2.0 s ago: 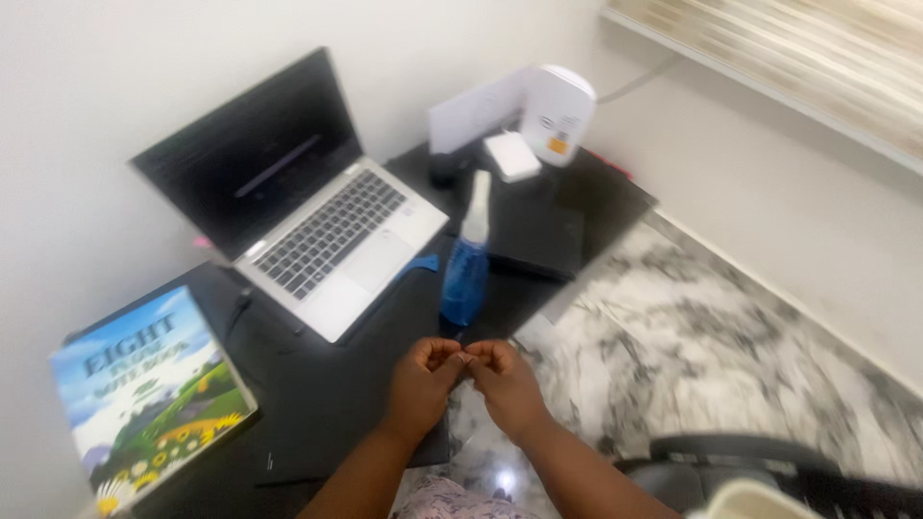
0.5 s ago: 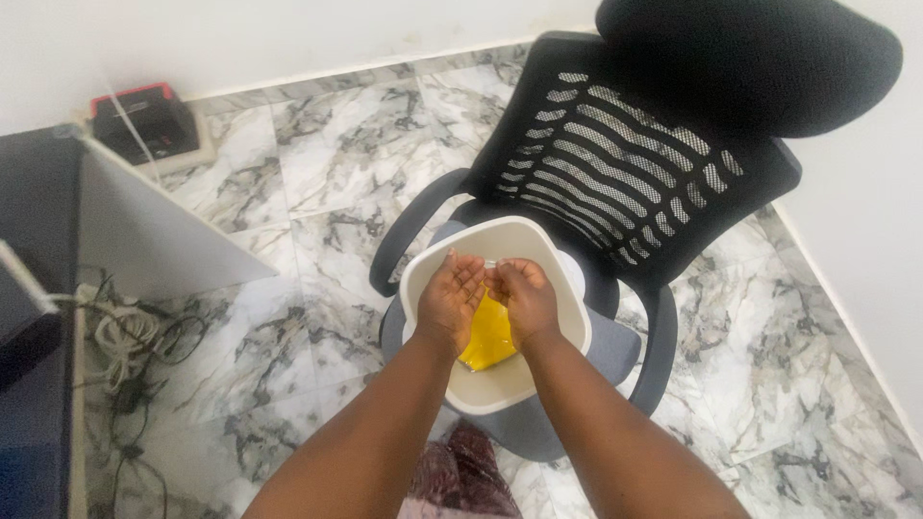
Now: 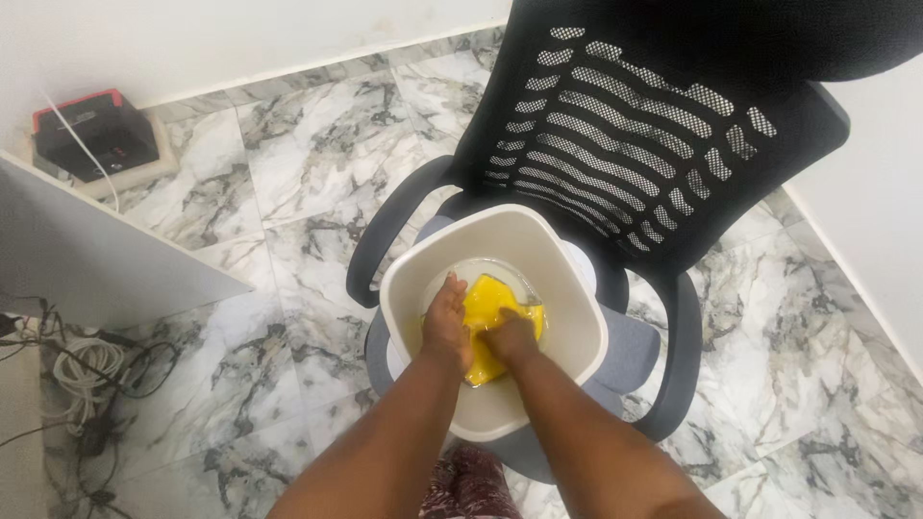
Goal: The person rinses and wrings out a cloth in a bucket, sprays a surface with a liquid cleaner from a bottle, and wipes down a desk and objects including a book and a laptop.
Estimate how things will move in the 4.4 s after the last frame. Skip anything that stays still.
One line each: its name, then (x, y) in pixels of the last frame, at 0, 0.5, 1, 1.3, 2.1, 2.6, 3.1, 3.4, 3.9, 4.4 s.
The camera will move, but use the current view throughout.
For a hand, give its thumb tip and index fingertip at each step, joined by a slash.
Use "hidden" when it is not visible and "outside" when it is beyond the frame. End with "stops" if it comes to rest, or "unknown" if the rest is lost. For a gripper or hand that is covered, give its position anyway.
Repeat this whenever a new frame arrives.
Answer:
yellow cloth: (487, 320) (491, 332) (509, 298) (503, 295) (504, 319) (517, 340) (533, 357) (528, 365) (526, 360) (534, 414)
left hand: (448, 279)/(457, 275) (458, 275)/(473, 281) (470, 268)/(501, 279) (458, 269)/(492, 271) (466, 280)/(505, 294) (473, 288)/(510, 303) (469, 291)/(511, 306) (525, 324)/(517, 308) (500, 361)/(484, 290) (498, 311)/(497, 299)
right hand: (477, 332)/(500, 308) (494, 300)/(498, 309) (501, 288)/(484, 283) (496, 294)/(494, 270) (516, 267)/(496, 304) (520, 286)/(524, 323) (550, 312)/(534, 293) (551, 378)/(524, 311) (597, 342)/(573, 322) (553, 372)/(516, 355)

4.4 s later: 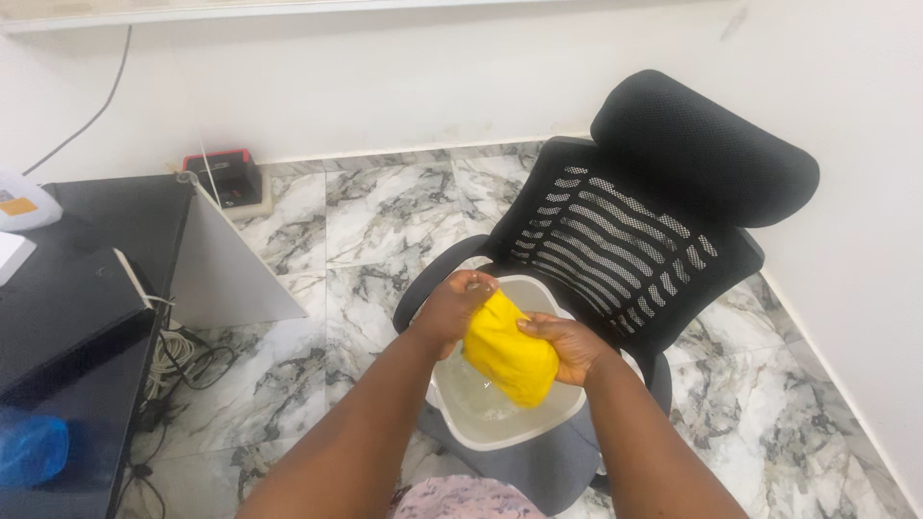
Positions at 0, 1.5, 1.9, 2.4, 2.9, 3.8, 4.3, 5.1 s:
yellow cloth: (509, 349) (485, 327) (485, 335) (479, 316) (486, 326) (486, 337) (493, 337) (511, 316)
left hand: (495, 283)/(496, 284) (474, 366)/(471, 358) (480, 310)/(492, 321) (491, 299)/(502, 307) (487, 310)/(498, 322) (472, 316)/(491, 329) (502, 313)/(511, 316) (507, 350)/(503, 350)
right hand: (522, 323)/(504, 319) (476, 359)/(483, 358) (496, 329)/(487, 322) (463, 302)/(472, 303) (475, 306)/(473, 322) (499, 321)/(489, 316) (498, 304)/(494, 303) (504, 296)/(503, 290)

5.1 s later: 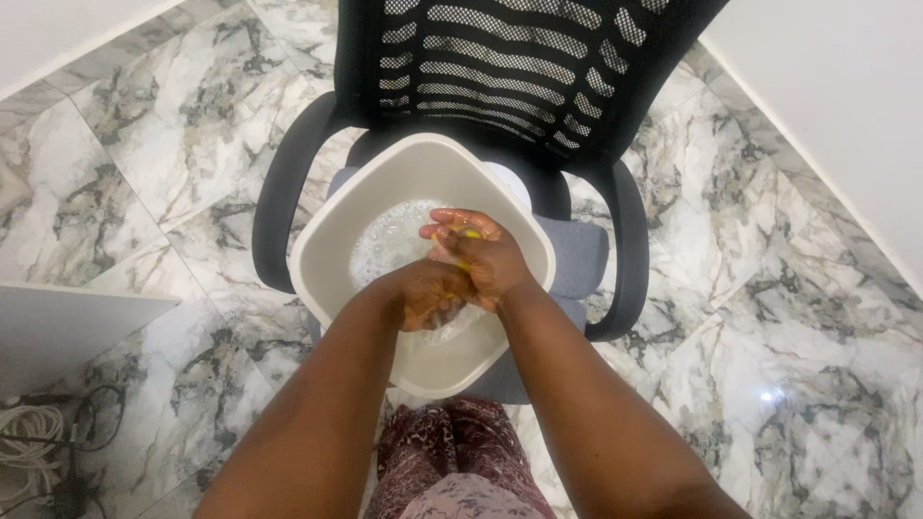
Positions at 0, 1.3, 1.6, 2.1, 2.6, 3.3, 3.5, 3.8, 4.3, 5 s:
yellow cloth: (464, 252) (459, 292) (461, 292) (411, 281) (387, 269) (427, 315) (422, 326) (386, 420) outside outside
left hand: (476, 300)/(471, 300) (462, 311)/(458, 314) (461, 312)/(453, 316) (425, 298)/(415, 281) (409, 292)/(396, 271) (394, 313)/(386, 292) (366, 346)/(390, 311) (257, 440)/(296, 389) outside outside
right hand: (443, 232)/(438, 218) (460, 227)/(464, 248) (445, 236)/(459, 255) (452, 248)/(450, 245) (439, 302)/(434, 292) (459, 262)/(445, 257) (463, 254)/(433, 259) (434, 335)/(405, 346) (419, 497)/(318, 434) outside

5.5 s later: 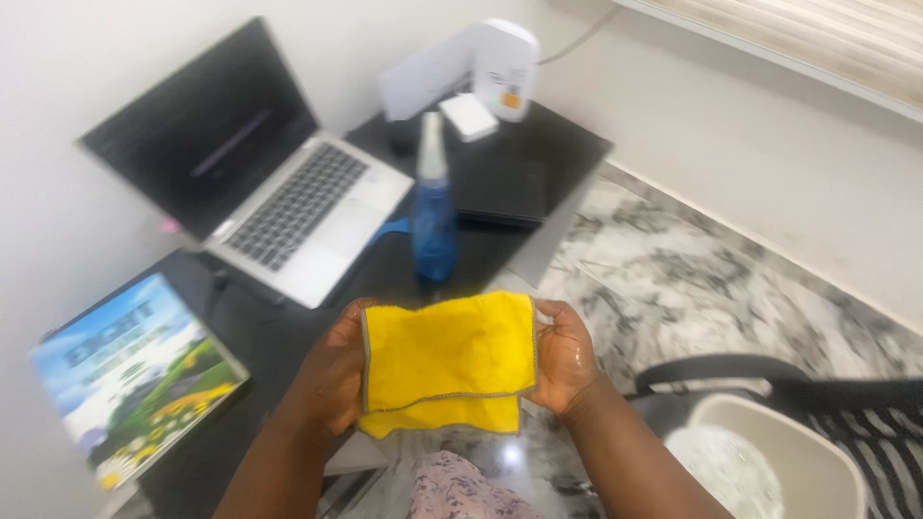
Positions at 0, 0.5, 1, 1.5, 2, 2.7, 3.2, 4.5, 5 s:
yellow cloth: (447, 360) (341, 361) (241, 392) (193, 463) (196, 474) stops
notebook with colorful landscape cover: (137, 378) (137, 378) (137, 378) (137, 378) (171, 353) (135, 357) (303, 339) (359, 357) (359, 357)
left hand: (394, 331)/(396, 313) (261, 352)/(307, 334) (189, 385)/(244, 347) (190, 468)/(171, 465) (127, 419)/(152, 423) (85, 412)/(105, 405) (287, 403)/(303, 389) (179, 459)/(174, 438) (164, 336)/(166, 324)
right hand: (538, 300)/(488, 309) (389, 313)/(384, 313) (261, 366)/(247, 358) (206, 431)/(208, 405) (199, 383)/(228, 347) (194, 340)/(232, 314) (347, 303)/(353, 300) (199, 463)/(184, 452) (151, 392)/(142, 381)

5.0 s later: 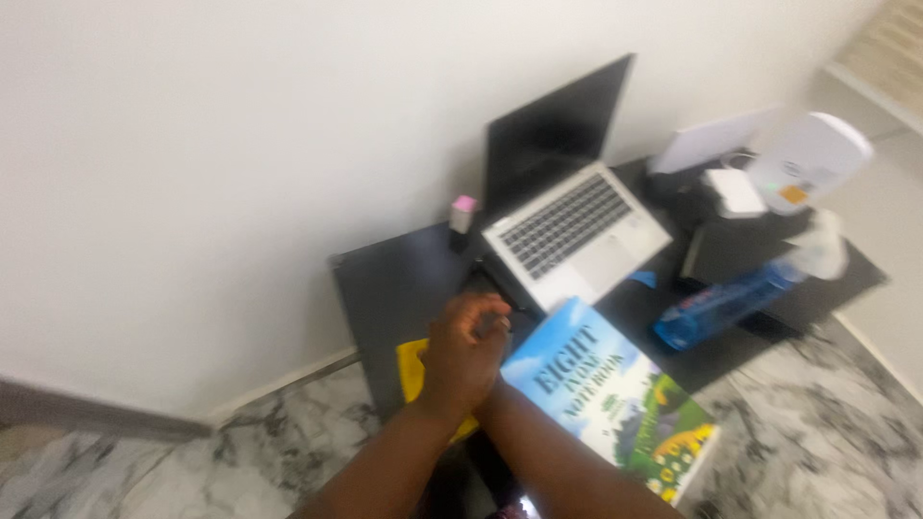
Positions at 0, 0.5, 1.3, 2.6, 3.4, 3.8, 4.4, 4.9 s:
yellow cloth: (421, 382) (421, 382) (421, 382) (448, 376) (451, 330) (466, 395) (462, 354) (409, 304)
blue spray bottle with white nozzle: (746, 293) (746, 293) (799, 269) (332, 373) (356, 339) (372, 328) (356, 335) (318, 332)
left hand: (503, 325)/(501, 311) (718, 329)/(702, 277) (833, 270)/(845, 213) (351, 351)/(359, 315) (358, 349)/(362, 328) (366, 338)/(371, 307) (361, 346)/(361, 301) (329, 333)/(330, 301)
right hand: (423, 355)/(415, 340) (773, 334)/(818, 334) (819, 259)/(836, 236) (415, 385)/(424, 351) (416, 329)/(427, 297) (429, 391)/(449, 359) (421, 348)/(445, 320) (370, 321)/(381, 293)

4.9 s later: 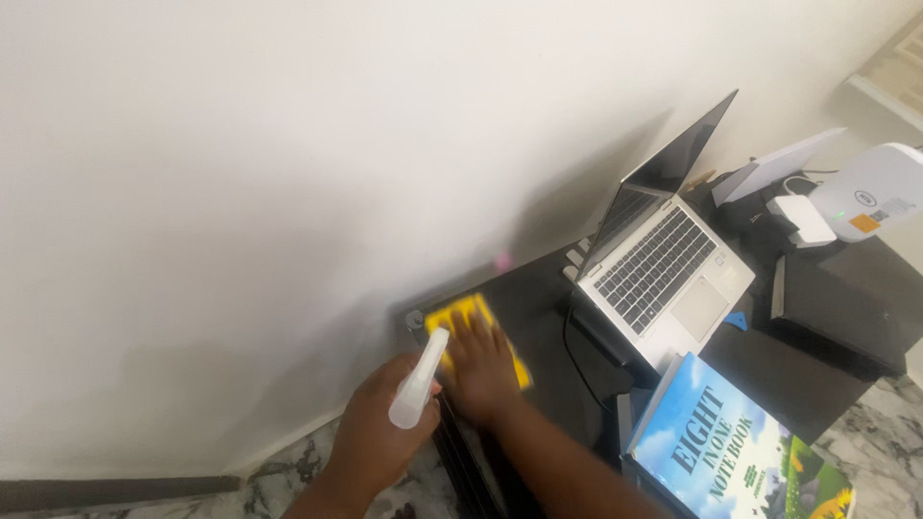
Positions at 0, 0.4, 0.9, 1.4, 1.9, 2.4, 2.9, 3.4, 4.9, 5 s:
yellow cloth: (475, 343) (533, 340) (469, 356) (519, 368) (482, 370) (493, 317) (543, 372) (523, 415) (538, 440) (558, 424)
blue spray bottle with white nozzle: (411, 399) (404, 388) (396, 382) (468, 385) (468, 384) (471, 382) (469, 377) (474, 381) (481, 313) (471, 305)
left hand: (435, 405)/(429, 362) (429, 391)/(431, 346) (430, 381)/(417, 329) (474, 405)/(478, 357) (476, 399)/(480, 352) (475, 405)/(479, 355) (474, 401)/(469, 348) (483, 396)/(480, 346) (506, 300)/(510, 260) (493, 298)/(494, 257)
right hand: (443, 369)/(450, 334) (493, 335)/(516, 304) (426, 384)/(430, 339) (482, 385)/(493, 341) (447, 402)/(450, 362) (458, 321)/(472, 287) (508, 372)/(526, 337) (482, 439)/(491, 391) (505, 462)/(516, 414) (526, 434)/(539, 390)

